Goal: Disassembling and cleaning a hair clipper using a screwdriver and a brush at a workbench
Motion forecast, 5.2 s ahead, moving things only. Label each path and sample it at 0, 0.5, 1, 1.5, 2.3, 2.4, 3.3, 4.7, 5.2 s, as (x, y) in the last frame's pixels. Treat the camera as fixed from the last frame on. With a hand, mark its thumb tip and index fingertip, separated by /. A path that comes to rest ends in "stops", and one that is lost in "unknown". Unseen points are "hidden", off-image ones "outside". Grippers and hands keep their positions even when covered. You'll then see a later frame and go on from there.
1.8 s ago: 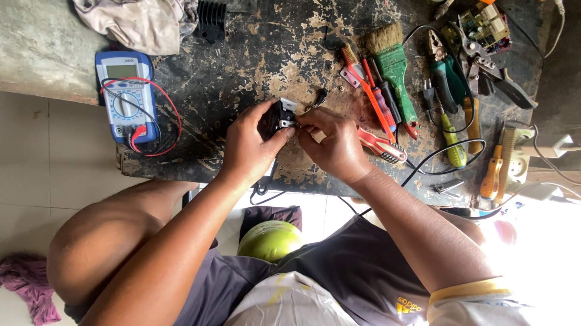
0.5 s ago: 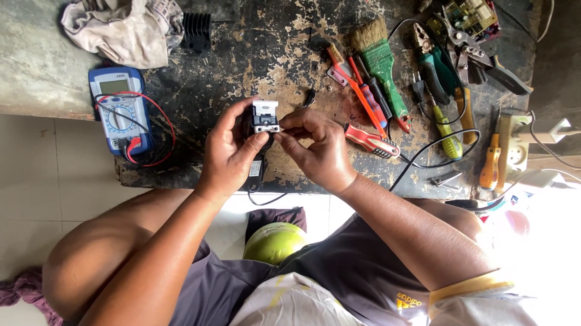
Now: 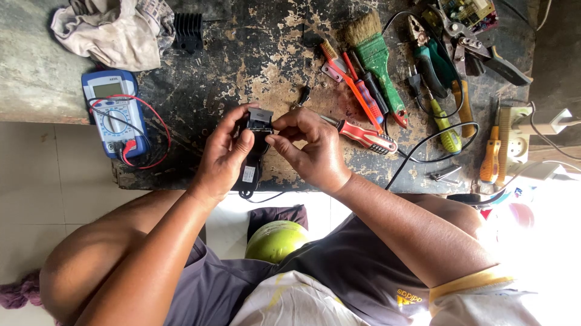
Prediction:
black corded hair clipper: (252, 150) (251, 147) (252, 147) (257, 130) (255, 140) (255, 140) (255, 154) (258, 136) (243, 154)
left hand: (249, 130)/(253, 103) (248, 126)/(252, 96) (254, 127)/(258, 98) (263, 130)/(258, 92) (272, 144)/(253, 103) (273, 144)/(254, 104) (250, 123)/(254, 98) (251, 131)/(246, 92) (226, 125)/(238, 99)
right hand: (269, 137)/(276, 126) (267, 134)/(275, 120) (267, 140)/(276, 126) (273, 135)/(278, 123) (270, 131)/(270, 124) (270, 134)/(271, 125) (270, 129)/(272, 119) (271, 129)/(276, 120) (259, 140)/(269, 116)

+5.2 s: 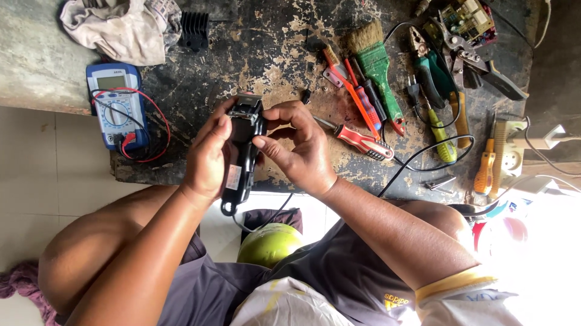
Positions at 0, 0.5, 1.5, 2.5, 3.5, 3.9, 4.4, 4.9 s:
black corded hair clipper: (241, 152) (246, 154) (250, 154) (252, 150) (251, 146) (252, 151) (257, 133) (261, 132)
left hand: (225, 122)/(239, 98) (233, 119)/(248, 98) (239, 127)/(251, 95) (242, 128)/(251, 100) (243, 130)/(257, 101) (247, 133)/(263, 105) (266, 134)/(263, 90) (270, 142)/(267, 95)
right hand: (257, 139)/(268, 116) (260, 137)/(273, 116) (265, 135)/(270, 123) (271, 128)/(274, 121) (268, 134)/(273, 116) (268, 138)/(274, 117) (278, 124)/(281, 114) (278, 123)/(280, 114)

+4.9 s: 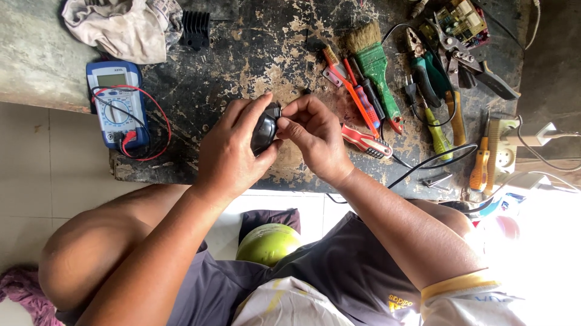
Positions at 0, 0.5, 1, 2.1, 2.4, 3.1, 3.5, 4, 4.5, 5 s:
black corded hair clipper: (263, 130) (251, 123) (244, 117) (249, 115) (250, 115) (234, 121) (235, 135) (234, 132) (227, 137) (228, 133)
green paintbrush with red tip: (373, 68) (373, 68) (371, 58) (363, 53) (357, 66) (318, 87) (329, 77) (330, 90) (346, 83) (377, 46)
left hand: (272, 140)/(270, 93) (270, 136)/(254, 90) (261, 129)/(249, 96) (265, 130)/(259, 102) (264, 129)/(260, 106) (256, 131)/(250, 110) (250, 120)/(256, 102) (246, 109)/(251, 91) (226, 103)/(245, 99) (235, 95)/(241, 98)
right hand: (280, 122)/(282, 112) (296, 102)/(310, 108) (377, 91)/(387, 78) (355, 68)/(364, 55) (365, 69)/(388, 55) (325, 88)/(344, 80) (330, 82)/(348, 81) (333, 86)/(349, 91) (350, 81)/(368, 81) (381, 65)/(383, 47)

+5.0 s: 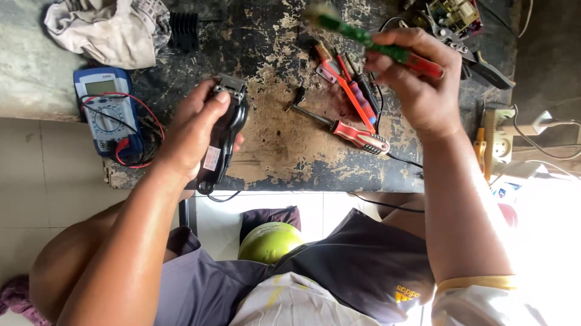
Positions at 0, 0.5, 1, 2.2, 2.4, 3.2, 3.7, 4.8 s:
black corded hair clipper: (222, 136) (224, 132) (232, 131) (237, 135) (238, 135) (238, 121) (232, 109) (229, 140)
green paintbrush with red tip: (370, 43) (351, 45) (348, 39) (352, 42) stops
small black plastic lever: (299, 94) (299, 94) (299, 94) (296, 90) (291, 88) (277, 113) (282, 110) (282, 110)
left hand: (228, 97)/(234, 100) (238, 101)/(239, 97) (242, 104)/(240, 93) (243, 100)/(252, 92) (243, 100)/(253, 91) (249, 106)/(245, 87) (242, 107)/(236, 86) (233, 105)/(245, 99)
right hand: (375, 60)/(377, 42) (372, 88)/(369, 58) (386, 83)/(372, 58) (293, 100)/(304, 90) (290, 99)/(296, 89) (277, 119)/(278, 111) (345, 65)/(337, 67) (285, 118)/(284, 112)

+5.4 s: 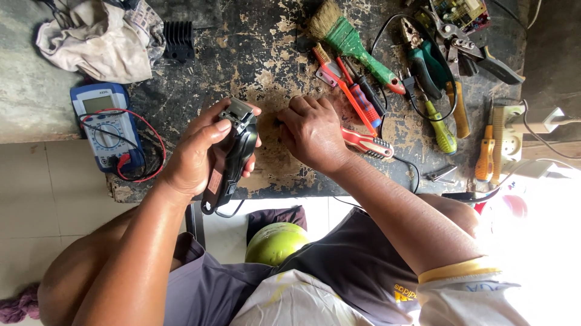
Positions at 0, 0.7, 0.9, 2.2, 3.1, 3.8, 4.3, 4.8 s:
black corded hair clipper: (231, 155) (240, 154) (241, 152) (240, 156) (229, 145) (231, 146) (241, 152) (244, 152)
left hand: (230, 126)/(251, 113) (239, 114)/(248, 116) (240, 116)/(250, 117) (238, 122)/(250, 120) (226, 101)/(232, 107) (228, 102)/(235, 104) (240, 106)/(249, 109) (246, 106)/(255, 111)
right hand: (280, 127)/(281, 119) (259, 131)/(258, 120) (261, 130)/(259, 122) (262, 128)/(259, 125) (302, 115)/(298, 106) (276, 124)/(279, 116) (280, 122)/(280, 115) (281, 122)/(278, 116)

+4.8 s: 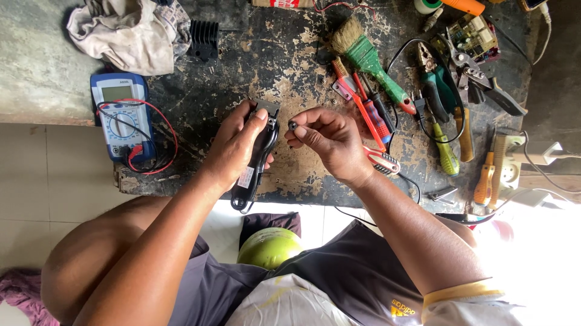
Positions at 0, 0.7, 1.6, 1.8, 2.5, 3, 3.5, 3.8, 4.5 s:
small black plastic lever: (292, 126) (286, 124) (285, 127) (286, 126) (286, 128) (286, 130) (284, 130) (283, 131) (278, 132)
left hand: (265, 111)/(271, 116) (268, 114)/(273, 118) (265, 117)/(270, 115) (263, 117)/(268, 115) (264, 117)/(269, 113) (261, 120)/(270, 116) (262, 122)/(270, 119) (262, 121)/(268, 115) (277, 129)/(271, 116)
right hand: (296, 130)/(293, 124) (292, 131)/(295, 124) (283, 131)/(293, 134) (284, 132)/(293, 135) (283, 134)/(293, 136) (286, 133)/(293, 136) (283, 134)/(290, 137) (282, 136)/(288, 139) (295, 132)/(295, 124)

